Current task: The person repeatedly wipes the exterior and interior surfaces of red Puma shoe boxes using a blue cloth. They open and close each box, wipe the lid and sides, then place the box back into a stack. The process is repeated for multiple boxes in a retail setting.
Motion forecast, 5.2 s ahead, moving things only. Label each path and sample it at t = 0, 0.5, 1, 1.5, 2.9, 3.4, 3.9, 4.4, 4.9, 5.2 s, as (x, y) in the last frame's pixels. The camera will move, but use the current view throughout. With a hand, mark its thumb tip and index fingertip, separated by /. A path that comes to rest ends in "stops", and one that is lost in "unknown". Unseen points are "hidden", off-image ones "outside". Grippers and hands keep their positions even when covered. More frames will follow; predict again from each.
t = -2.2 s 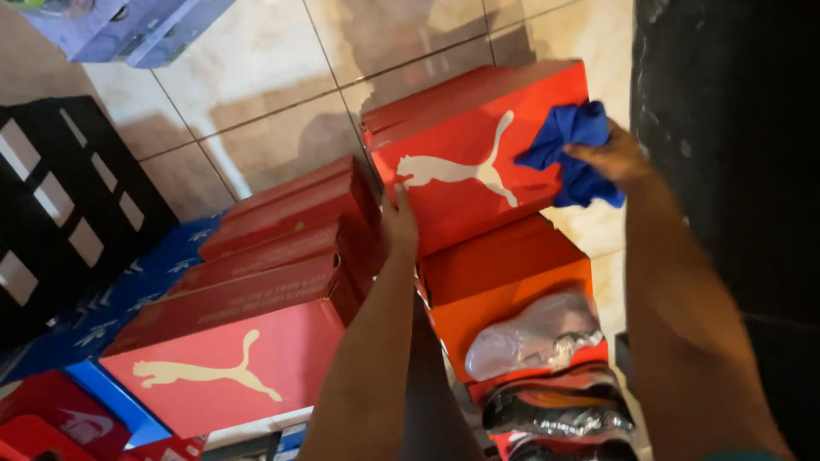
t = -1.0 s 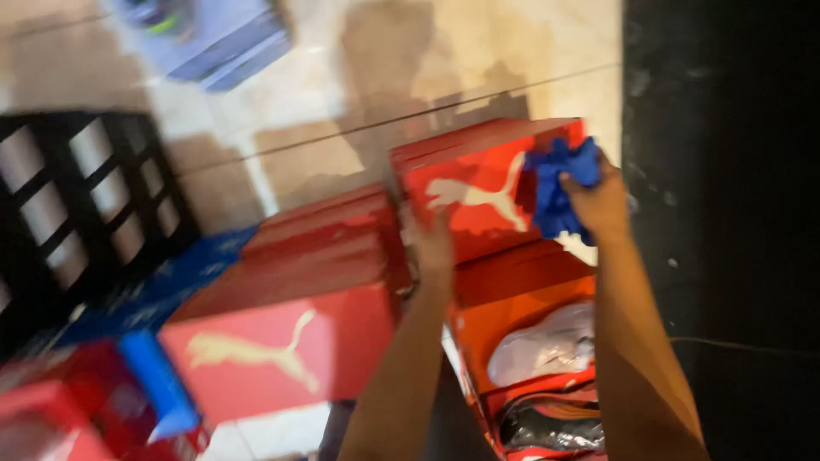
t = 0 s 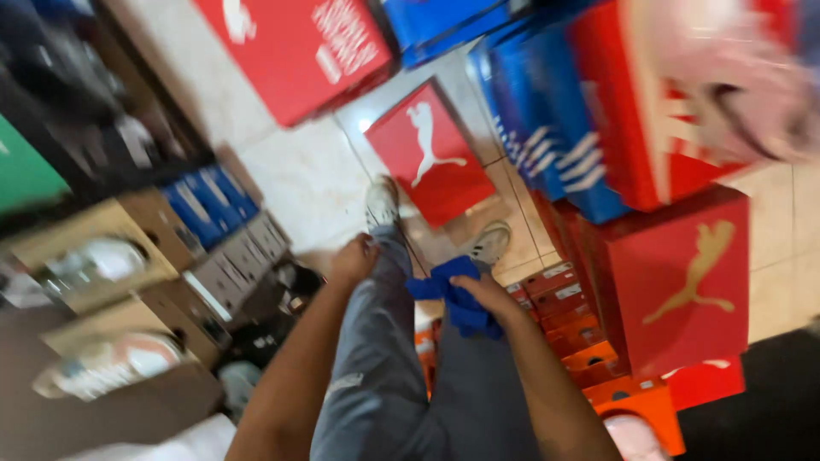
blue cloth: (457, 295) (433, 239) (423, 239) (549, 304) outside outside outside outside outside outside
red Puma shoe box with white logo: (430, 154) (421, 156) (409, 169) (471, 199) outside outside outside outside outside outside
left hand: (379, 246)/(373, 240) (392, 169)/(383, 157) (380, 147)/(382, 122) (375, 171)/(341, 106) outside outside outside outside outside outside
right hand: (440, 278)/(463, 275) (435, 224)/(439, 233) (436, 230)/(428, 230) (576, 276)/(553, 280) outside outside outside outside outside outside

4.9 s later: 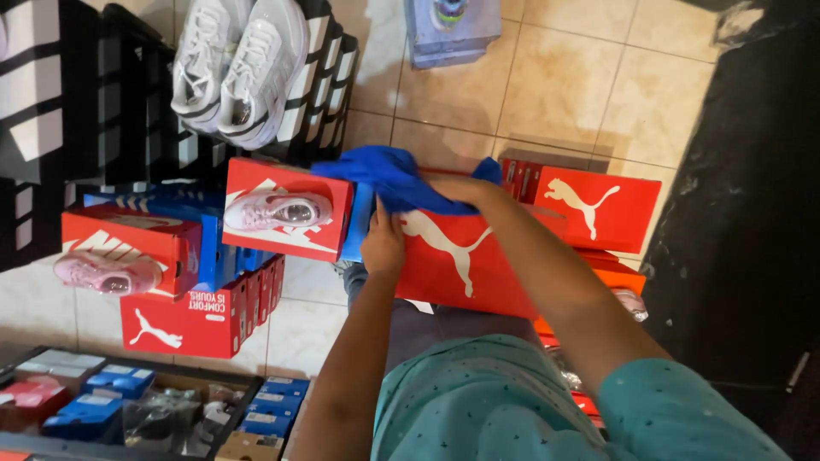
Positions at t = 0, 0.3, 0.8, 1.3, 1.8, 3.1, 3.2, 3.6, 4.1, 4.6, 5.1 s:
blue cloth: (391, 179) (507, 192) (490, 194) (369, 182) (419, 180) (429, 252) (442, 271) (415, 276) (443, 260) (463, 260) (526, 250)
red Puma shoe box with white logo: (471, 256) (472, 247) (470, 250) (475, 254) (475, 253) (472, 261) (474, 265) (481, 267) (477, 269) (473, 268) (465, 272)
left hand: (395, 215)/(378, 193) (395, 215)/(379, 192) (396, 216)/(379, 194) (398, 217)/(384, 199) (397, 215)/(381, 191) (400, 218)/(391, 202) (404, 223)/(397, 206) (405, 222)/(400, 212) (398, 220)/(390, 209) (394, 220)/(384, 217) (414, 228)/(390, 228)
right hand: (424, 187)/(415, 178) (498, 188)/(506, 188) (520, 204)/(506, 185) (425, 184)/(420, 184) (419, 181)/(420, 186) (394, 283)/(409, 252) (423, 299)/(433, 275) (411, 311)/(410, 276) (417, 288)/(430, 257) (441, 296)/(449, 262) (541, 251)/(550, 239)

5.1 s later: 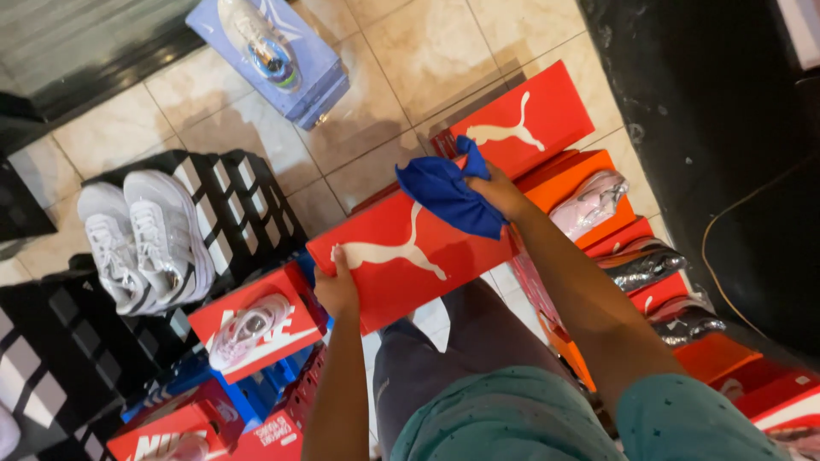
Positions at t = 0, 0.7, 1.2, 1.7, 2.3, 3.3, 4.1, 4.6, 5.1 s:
blue cloth: (451, 192) (476, 218) (406, 274) (421, 257) (414, 268) (399, 351) (329, 304) (330, 292) (345, 308)
red Puma shoe box with white logo: (413, 250) (411, 243) (423, 236) (415, 241) (418, 240) (405, 247) (404, 255) (404, 246) (410, 243)
left hand: (339, 248)/(328, 261) (343, 243)/(334, 257) (344, 245)/(328, 258) (340, 247)/(325, 258) (340, 245)/(325, 254) (331, 252)/(320, 254) (334, 301)/(316, 296) (318, 275)/(331, 282) (322, 284)/(332, 290)
right hand: (460, 184)/(465, 167) (490, 208)/(490, 201) (439, 274)/(439, 274) (467, 263)/(453, 254) (441, 272)/(439, 254) (416, 340)/(415, 311) (441, 242)/(473, 174) (438, 241)/(470, 177) (446, 230)/(472, 169)

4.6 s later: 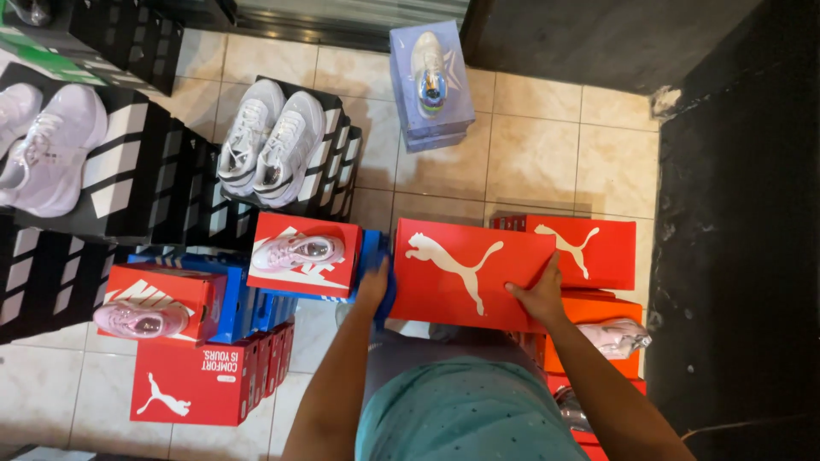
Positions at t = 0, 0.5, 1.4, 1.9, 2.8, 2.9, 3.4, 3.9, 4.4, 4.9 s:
blue cloth: (381, 275) (387, 295) (553, 164) (486, 142) (503, 153) (445, 146) (532, 170) (548, 171) (465, 135) (456, 144)
red Puma shoe box with white logo: (470, 274) (478, 274) (483, 226) (486, 218) (478, 219) (479, 220) (483, 220) (479, 221) stops
left hand: (386, 254)/(383, 270) (388, 262)/(383, 275) (575, 186)/(578, 162) (513, 156)/(513, 145) (526, 170)/(521, 157) (473, 154)/(463, 141) (541, 191)/(546, 173) (571, 188)/(568, 178) (497, 147)/(488, 141) (485, 157)/(484, 144)
right hand: (506, 285)/(558, 253) (518, 280)/(563, 249) (561, 216)/(574, 188) (554, 217)/(570, 186) (554, 217)/(566, 187) (554, 219)/(565, 189) (560, 220)/(570, 192) (556, 222)/(564, 192) (557, 232)/(569, 205) (557, 233)/(575, 206)

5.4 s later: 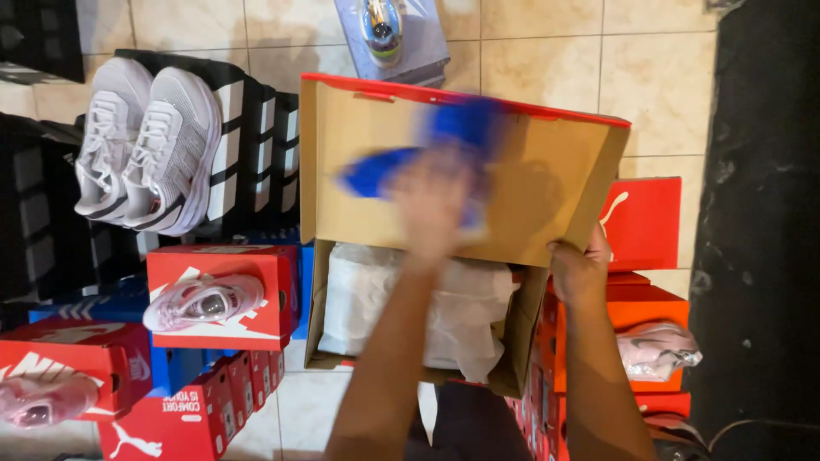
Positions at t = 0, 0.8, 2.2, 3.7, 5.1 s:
blue cloth: (429, 156) (370, 457) (596, 308) (581, 275) (483, 304)
red Puma shoe box with white logo: (438, 250) (428, 293) (714, 230) (648, 222) (661, 230)
dark red Puma shoe box with gold logo: hidden hidden (465, 257) (465, 257) (475, 294)
left hand: (459, 174)/(451, 156) (389, 453)/(356, 459) (581, 262)/(565, 271) (571, 241)/(547, 243) (416, 296)/(403, 274)
right hand: (550, 251)/(569, 218) (657, 284)/(612, 266) outside (712, 212)/(725, 195) (466, 325)/(482, 288)

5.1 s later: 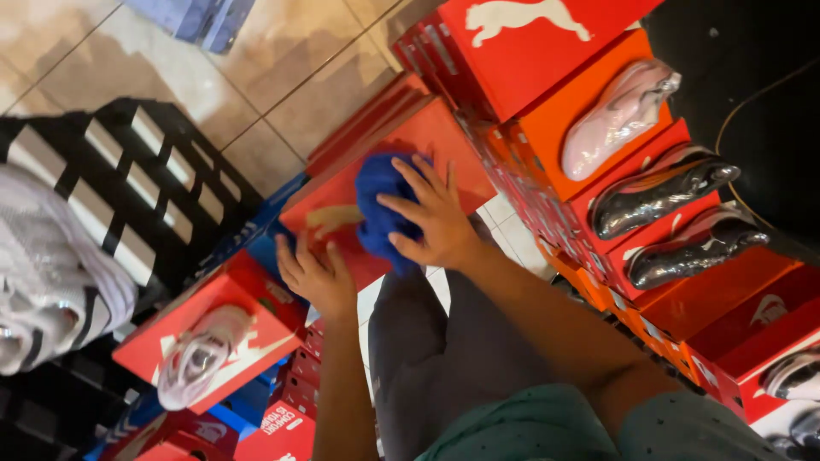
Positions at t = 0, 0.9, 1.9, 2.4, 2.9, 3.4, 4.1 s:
blue cloth: (388, 209) (315, 189) (374, 144) (299, 189) (351, 149) (403, 117) (415, 154)
dark red Puma shoe box with gold logo: (388, 199) (378, 199) (381, 195) (374, 196) (383, 196) (382, 196) (370, 207)
left hand: (334, 239)/(306, 228) (319, 231)/(295, 235) (319, 222)/(299, 232) (315, 222)/(294, 230) (319, 218)/(305, 228) (312, 221)/(304, 230) (290, 237)/(289, 219)
right hand: (386, 238)/(378, 195) (299, 201)/(307, 184) (390, 141)/(368, 151) (299, 196)/(293, 189) (350, 151)/(349, 150) (405, 125)/(398, 106) (403, 188)/(383, 145)

